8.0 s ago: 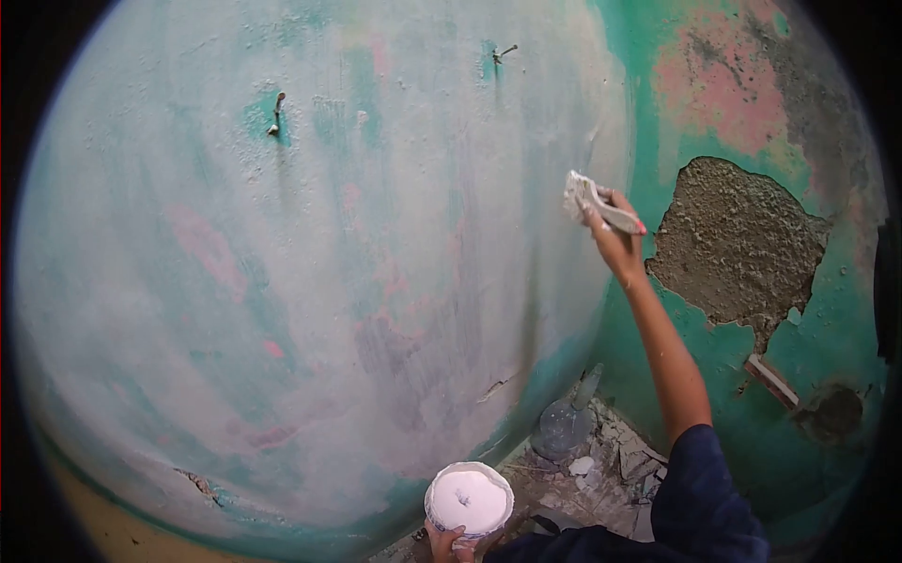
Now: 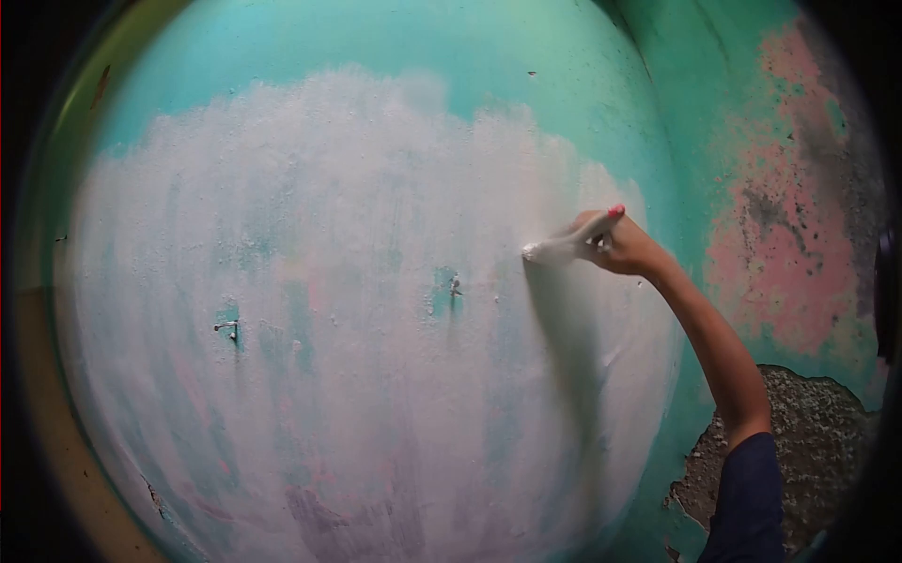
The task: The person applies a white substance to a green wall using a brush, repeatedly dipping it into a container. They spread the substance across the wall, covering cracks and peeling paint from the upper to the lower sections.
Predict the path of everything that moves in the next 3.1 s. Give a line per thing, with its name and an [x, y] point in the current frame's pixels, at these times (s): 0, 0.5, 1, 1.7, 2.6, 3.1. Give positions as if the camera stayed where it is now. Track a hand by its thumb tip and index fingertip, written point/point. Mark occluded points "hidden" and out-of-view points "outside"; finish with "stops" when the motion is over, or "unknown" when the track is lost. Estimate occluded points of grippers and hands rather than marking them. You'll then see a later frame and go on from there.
paintbrush with red-tipped handle: hidden hidden [578, 382] outside outside outside

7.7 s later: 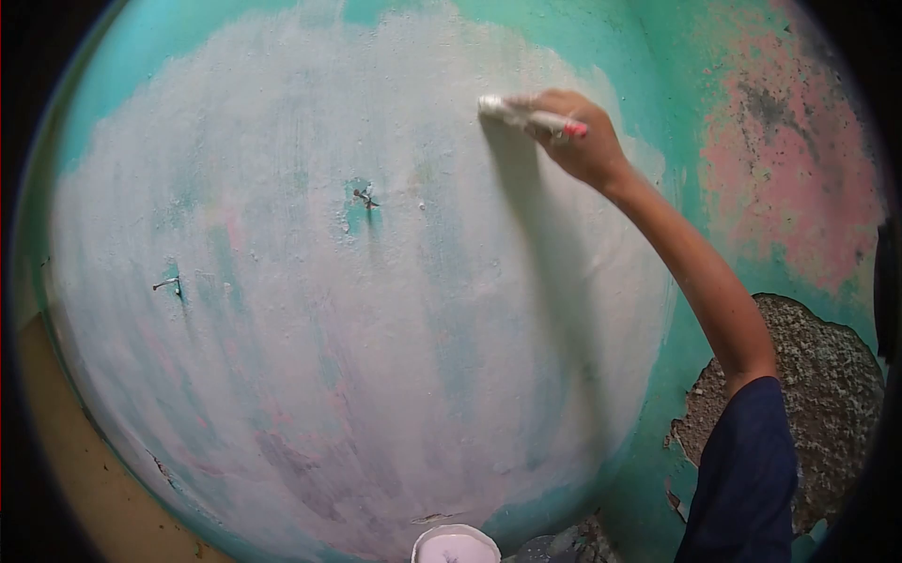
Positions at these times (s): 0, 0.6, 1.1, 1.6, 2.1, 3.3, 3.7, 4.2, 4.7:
paintbrush with red-tipped handle: hidden hidden [520, 403] [499, 269] [485, 322] [470, 487] [445, 382] [456, 479] [435, 472]

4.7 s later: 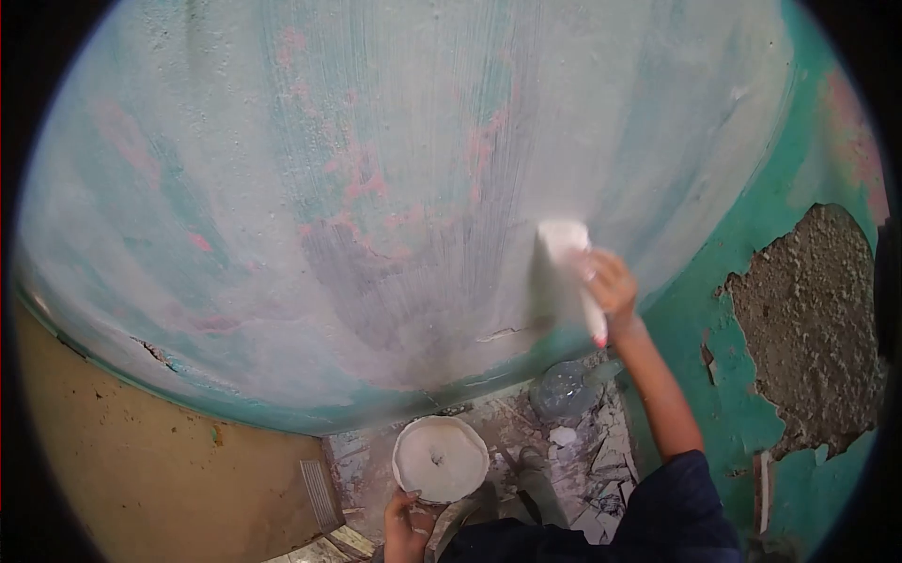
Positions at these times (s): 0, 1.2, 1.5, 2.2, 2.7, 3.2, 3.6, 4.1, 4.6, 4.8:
paintbrush with red-tipped handle: [578, 272] [487, 444] [467, 459] [539, 436] [596, 417] [700, 289] [654, 293] [736, 197] [693, 247] [751, 189]
small white paint bucket: [440, 460] [443, 442] [449, 444] [455, 445] [477, 431] [541, 398] [546, 387] [580, 367] stops
left hand: [413, 496]/[412, 464] [441, 494]/[410, 440] [444, 497]/[414, 444] [448, 496]/[422, 447] [462, 481]/[439, 430] [529, 446]/[498, 397] [537, 427]/[510, 405] [572, 406]/[540, 369] stops
right hand: [579, 275]/[570, 258] [473, 448]/[481, 424] [461, 466]/[457, 444] [555, 427]/[539, 411] [607, 409]/[602, 394] [709, 288]/[705, 276] [662, 285]/[661, 281] [742, 195]/[739, 188] [693, 239]/[692, 237] [754, 185]/[751, 176]

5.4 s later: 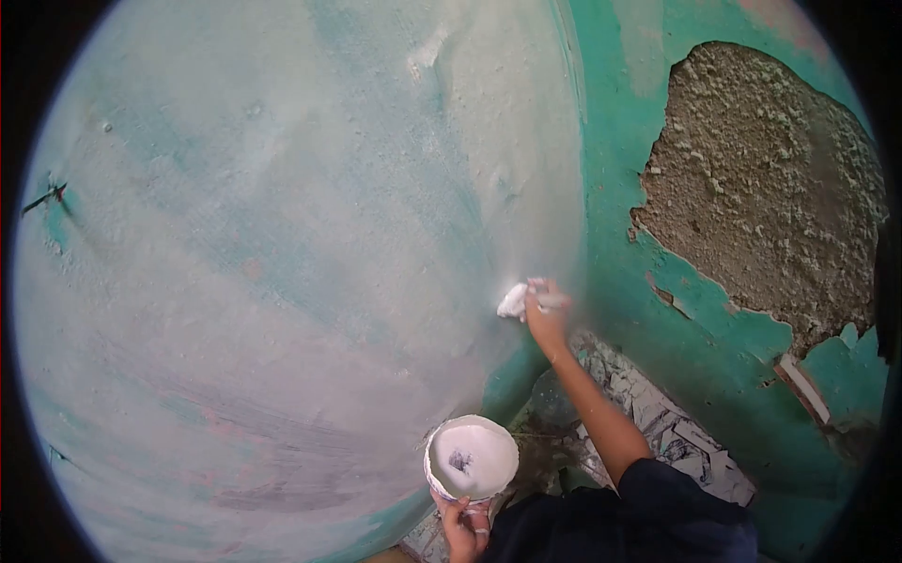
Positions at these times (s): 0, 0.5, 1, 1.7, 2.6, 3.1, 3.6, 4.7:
paintbrush with red-tipped handle: [530, 300] [513, 227] [502, 191] [504, 286] [516, 324] [508, 320] [513, 394] [442, 529]
small white paint bucket: [471, 460] [468, 459] [460, 460] [460, 465] [446, 484] [433, 495] [422, 495] [393, 527]
left hand: [464, 501]/[441, 472] [459, 499]/[445, 471] [440, 497]/[450, 479] [436, 494]/[449, 481] [417, 509]/[429, 499] [403, 513]/[416, 506] [396, 521]/[402, 498] [391, 558]/[375, 522]
right hand: [528, 289]/[533, 281] [517, 214]/[514, 205] [492, 176]/[492, 170] [496, 271]/[498, 266] [509, 315]/[514, 310] [509, 312]/[516, 294] [512, 390]/[520, 377] [434, 529]/[433, 515]

